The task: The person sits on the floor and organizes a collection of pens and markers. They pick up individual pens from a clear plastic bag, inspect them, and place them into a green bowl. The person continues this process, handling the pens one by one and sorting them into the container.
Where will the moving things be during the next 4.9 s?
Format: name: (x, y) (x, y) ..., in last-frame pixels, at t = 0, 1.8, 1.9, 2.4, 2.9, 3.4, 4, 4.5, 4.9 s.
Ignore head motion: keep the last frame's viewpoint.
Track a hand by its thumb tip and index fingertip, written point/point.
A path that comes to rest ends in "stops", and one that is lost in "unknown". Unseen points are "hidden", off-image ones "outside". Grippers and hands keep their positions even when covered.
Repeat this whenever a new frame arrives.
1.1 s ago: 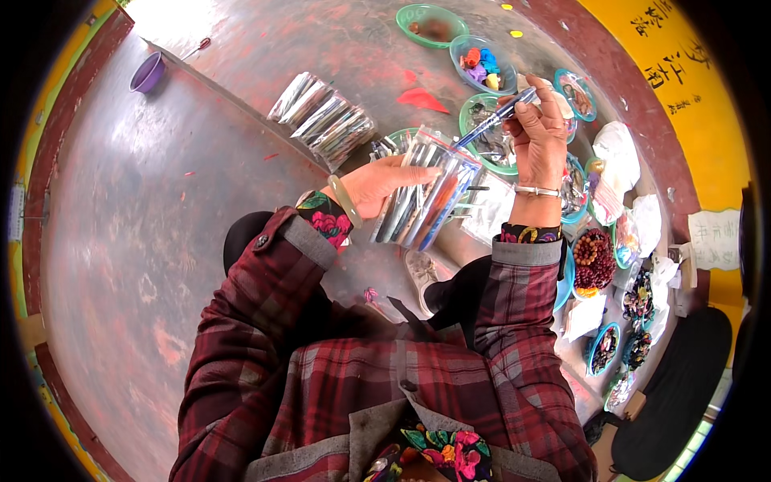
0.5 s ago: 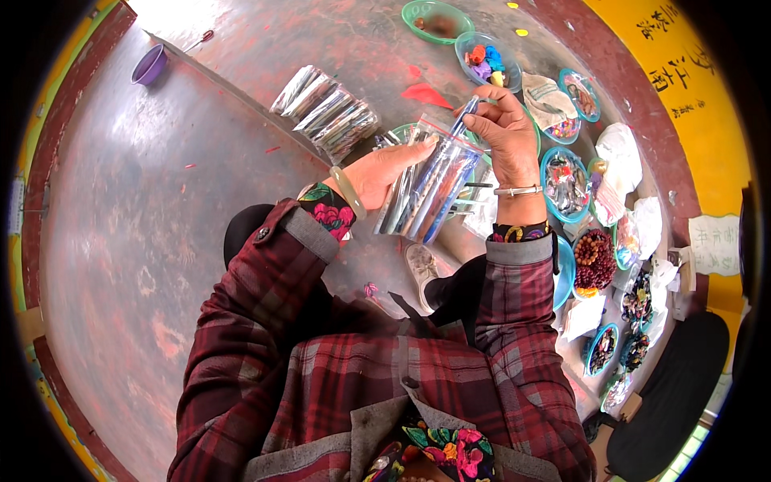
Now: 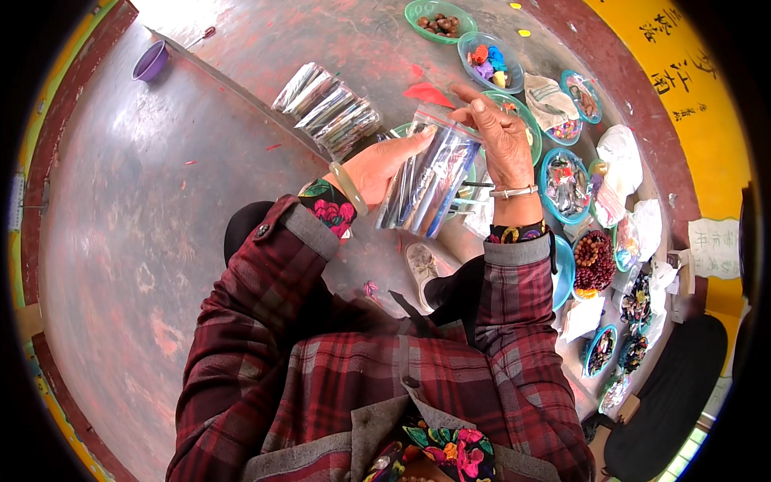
clear zip bag of pens: (430, 175) (370, 113) (378, 117) (417, 167) (425, 180) (424, 176) (422, 168) (384, 117) (373, 109)
white pen: hidden (474, 127) (488, 121) (523, 117) (489, 120) (457, 135) hidden hidden hidden
left hand: (430, 128)/(452, 149) (366, 91)/(379, 81) (375, 96)/(387, 86) (424, 160)/(442, 142) (436, 159)/(451, 159) (429, 140)/(446, 155) (419, 128)/(444, 141) (375, 83)/(392, 79) (370, 82)/(379, 72)
right hand: (474, 104)/(454, 112) (490, 114)/(485, 110) (508, 108)/(499, 101) (561, 105)/(572, 90) (515, 102)/(527, 81) (479, 113)/(479, 100) (471, 109)/(448, 119) (456, 131)/(450, 128) (414, 192)/(415, 193)

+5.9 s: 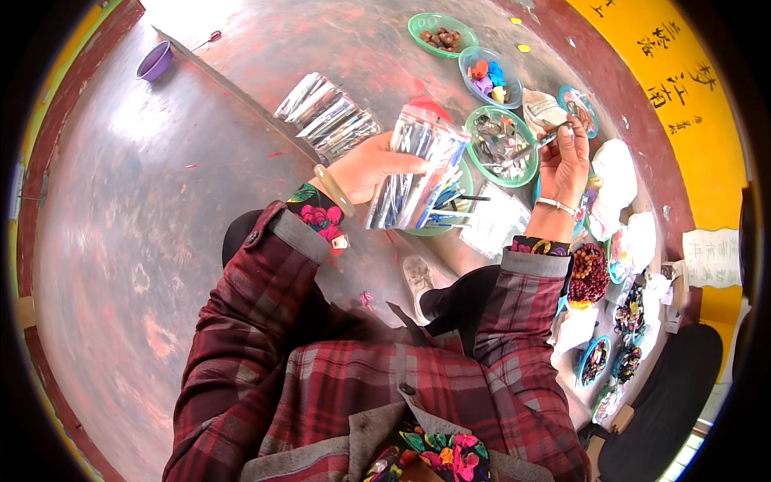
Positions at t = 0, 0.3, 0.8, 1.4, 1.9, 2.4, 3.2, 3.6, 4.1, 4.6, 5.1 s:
clear zip bag of pens: (417, 171) (431, 201) (432, 205) (430, 195) (426, 188) (381, 126) (354, 115) (367, 121) (398, 150) (417, 181) (415, 188)
slim gray pen: (534, 146) (507, 136) (480, 140) hidden hidden hidden hidden hidden hidden hidden hidden
thick clear multicolor pen: hidden hidden hidden hidden hidden hidden hidden (449, 154) (498, 115) (507, 128) (508, 134)
left hand: (425, 164)/(442, 148) (443, 195)/(454, 181) (444, 180)/(455, 185) (429, 146)/(450, 164) (421, 133)/(448, 151) (380, 97)/(389, 88) (349, 88)/(361, 75) (367, 94)/(378, 81) (407, 137)/(418, 121) (429, 190)/(445, 163) (428, 201)/(448, 169)
right hand: (564, 127)/(568, 116) (543, 121)/(551, 108) (507, 118)/(512, 103) (454, 132)/(451, 128) (461, 124)/(446, 115) (441, 172)/(437, 167) (414, 178)/(424, 183) (460, 149)/(460, 151) (547, 129)/(544, 120) (559, 132)/(553, 118) (563, 140)/(557, 118)

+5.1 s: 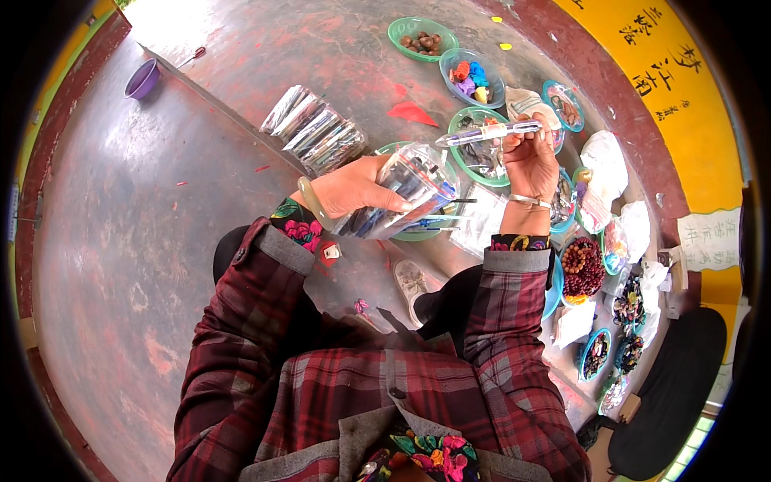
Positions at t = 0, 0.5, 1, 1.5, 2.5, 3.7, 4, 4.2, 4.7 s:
thick clear multicolor pen: (487, 134) (496, 134) (480, 119) (474, 117) (478, 123) (511, 137) (508, 138) (515, 142) (520, 143)
right hand: (543, 136)/(536, 114) (544, 136)/(532, 114) (537, 129)/(530, 114) (518, 124)/(519, 111) (517, 117)/(511, 101) (522, 125)/(512, 123) (518, 123)/(508, 123) (520, 124)/(509, 124) (534, 123)/(521, 108)

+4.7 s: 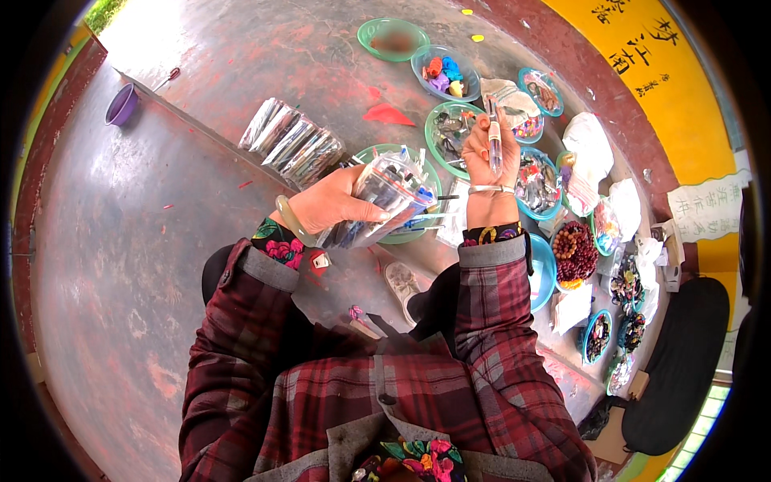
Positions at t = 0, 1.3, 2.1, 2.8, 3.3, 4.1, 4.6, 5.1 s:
thick clear multicolor pen: (494, 134) (451, 115) (461, 116) (459, 108) (460, 108) (461, 111) (471, 115) (477, 121)
right hand: (507, 112)/(492, 98) (511, 105)/(477, 90) (541, 122)/(499, 104) (512, 108)/(487, 83) (515, 113)/(492, 84) (504, 121)/(494, 90) (515, 114)/(497, 90) (519, 113)/(502, 95)

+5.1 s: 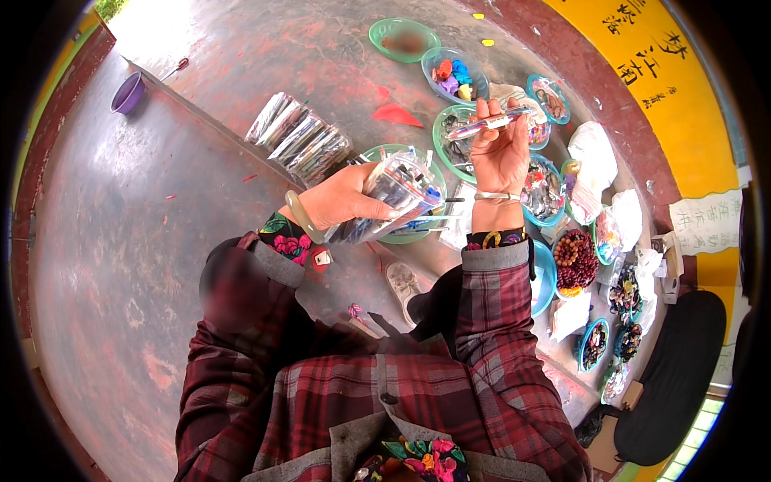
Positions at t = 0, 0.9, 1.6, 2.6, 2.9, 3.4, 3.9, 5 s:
clear zip bag of pens: (387, 200) hidden hidden (387, 200) (387, 200) (386, 198) (373, 169) (340, 156)
thick clear multicolor pen: (485, 124) (481, 130) (476, 132) (477, 131) (477, 130) (472, 131) (436, 155) (426, 142)
right hand: (528, 119)/(512, 100) (508, 112)/(489, 94) (498, 109)/(475, 94) (495, 109)/(472, 101) (497, 107)/(469, 106) (497, 101)/(473, 91) (440, 127)/(420, 105) (489, 161)/(424, 128)

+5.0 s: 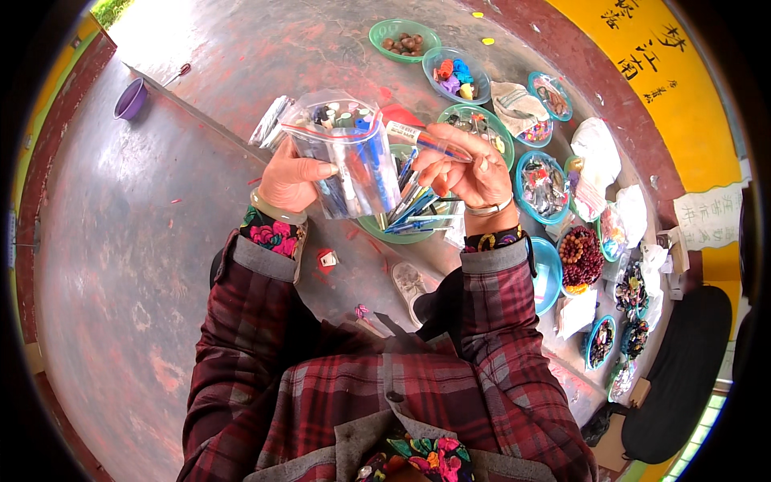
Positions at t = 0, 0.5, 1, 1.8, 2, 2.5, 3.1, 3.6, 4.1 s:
clear zip bag of pens: (343, 157) (347, 163) (357, 170) (371, 179) stops
thick clear multicolor pen: (428, 141) (426, 170) (424, 138) (460, 133) (463, 134) (464, 135) (466, 134) (459, 128) (465, 124)
left hand: (330, 165)/(346, 114) (341, 197)/(363, 123) (345, 199)/(372, 133) (366, 194)/(385, 150) (367, 193)/(385, 151) (364, 197)/(385, 150) (367, 192)/(383, 152) (368, 194)/(385, 154) (369, 195)/(385, 157)
right hand: (490, 158)/(425, 128) (469, 148)/(412, 134) (423, 136)/(408, 129) (481, 101)/(453, 121) (479, 103)/(459, 121) (482, 103)/(463, 118) (483, 105)/(468, 112) (480, 102)/(452, 92) (493, 103)/(458, 87)

